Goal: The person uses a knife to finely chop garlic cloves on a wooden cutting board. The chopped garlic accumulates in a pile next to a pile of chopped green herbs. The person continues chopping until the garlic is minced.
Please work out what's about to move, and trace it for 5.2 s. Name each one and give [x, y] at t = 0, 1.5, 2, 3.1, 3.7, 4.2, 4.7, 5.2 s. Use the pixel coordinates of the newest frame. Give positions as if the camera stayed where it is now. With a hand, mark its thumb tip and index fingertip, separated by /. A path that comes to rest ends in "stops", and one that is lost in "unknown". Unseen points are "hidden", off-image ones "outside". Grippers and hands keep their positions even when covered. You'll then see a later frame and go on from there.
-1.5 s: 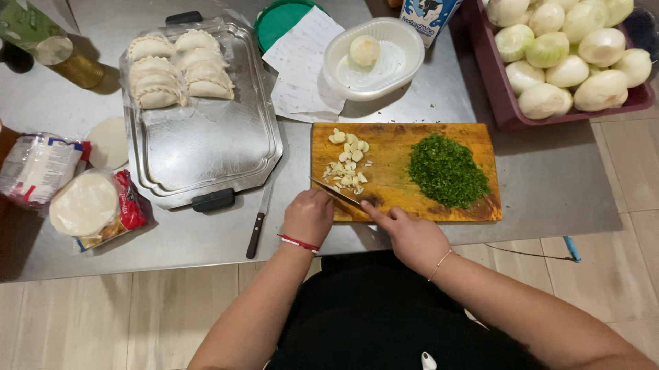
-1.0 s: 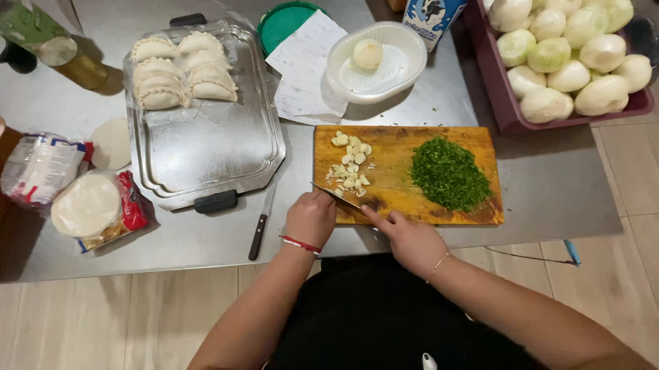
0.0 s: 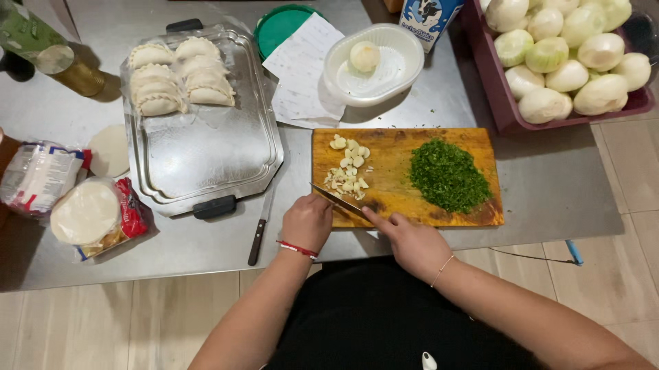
kitchen knife with wide steel blade: [349, 207] [390, 207] [388, 215] [367, 209] [374, 199] [370, 204] [362, 203] [362, 204]
left hand: [327, 206]/[327, 210] [358, 203]/[358, 192] [341, 167]/[343, 165] [341, 160]/[341, 150] [336, 202]/[333, 197] [338, 211]/[338, 209] stops
right hand: [394, 235]/[367, 210] [422, 222]/[407, 210] [424, 239]/[415, 228] [397, 226]/[390, 219] [402, 218]/[391, 203] [407, 225]/[382, 202] [413, 226]/[376, 205] [413, 225]/[377, 204]

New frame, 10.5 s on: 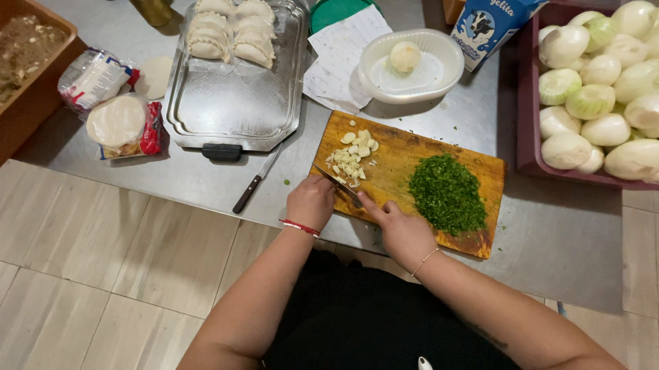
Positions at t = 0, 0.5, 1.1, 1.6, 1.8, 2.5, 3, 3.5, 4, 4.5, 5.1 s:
kitchen knife with wide steel blade: [347, 190] [348, 190] [348, 191] [352, 189] [365, 182] [372, 191] [371, 191] [367, 190] stops
left hand: [329, 189]/[327, 193] [330, 190]/[328, 193] [328, 190]/[325, 194] [330, 189]/[326, 189] [324, 187]/[327, 181] [339, 189]/[335, 186] [344, 190]/[336, 188] stops
right hand: [390, 225]/[360, 194] [391, 226]/[360, 192] [390, 224]/[360, 196] [391, 221]/[364, 191] [395, 216]/[378, 186] [401, 226]/[383, 194] [401, 226]/[383, 198] [403, 225]/[382, 198] stops

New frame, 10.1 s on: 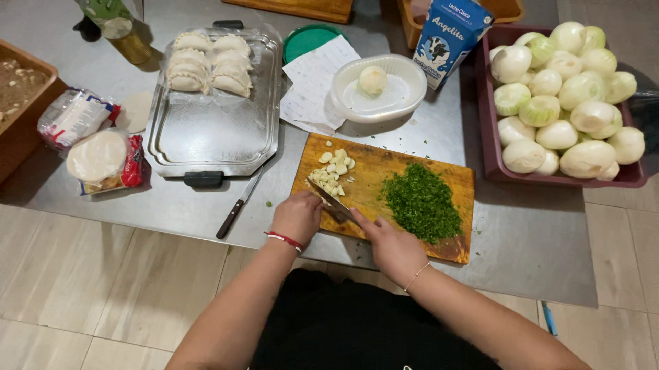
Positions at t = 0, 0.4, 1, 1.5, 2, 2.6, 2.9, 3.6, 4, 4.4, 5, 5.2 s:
pile of chopped garlic: [328, 177] [341, 175] [348, 168] [326, 180] stops
left hand: [319, 205]/[317, 208] [339, 170]/[341, 168] [343, 169]/[345, 167] [307, 211]/[309, 205] [311, 214]/[311, 216] stops

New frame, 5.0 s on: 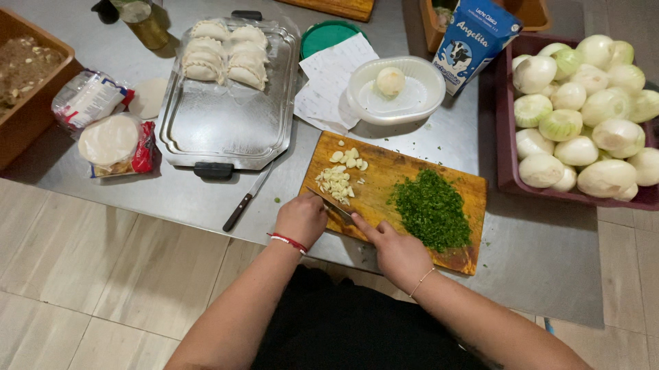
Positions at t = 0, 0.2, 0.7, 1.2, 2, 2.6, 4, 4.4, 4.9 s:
kitchen knife with wide steel blade: [341, 212] [341, 213] [341, 215] [341, 217] [342, 217] [341, 216] [343, 220] [357, 211] [350, 224]
left hand: [320, 211]/[316, 213] [319, 211]/[316, 213] [319, 211]/[315, 213] [319, 211]/[314, 212] [319, 211]/[315, 213] [320, 211]/[314, 213] [318, 211]/[315, 213] [321, 201]/[317, 199] [342, 163]/[341, 153]
right hand: [385, 245]/[355, 216] [385, 246]/[354, 218] [386, 248]/[354, 218] [384, 248]/[353, 219] [380, 244]/[352, 217] [379, 244]/[352, 216] [380, 249]/[355, 222] [386, 244]/[369, 216] [385, 251]/[362, 226]

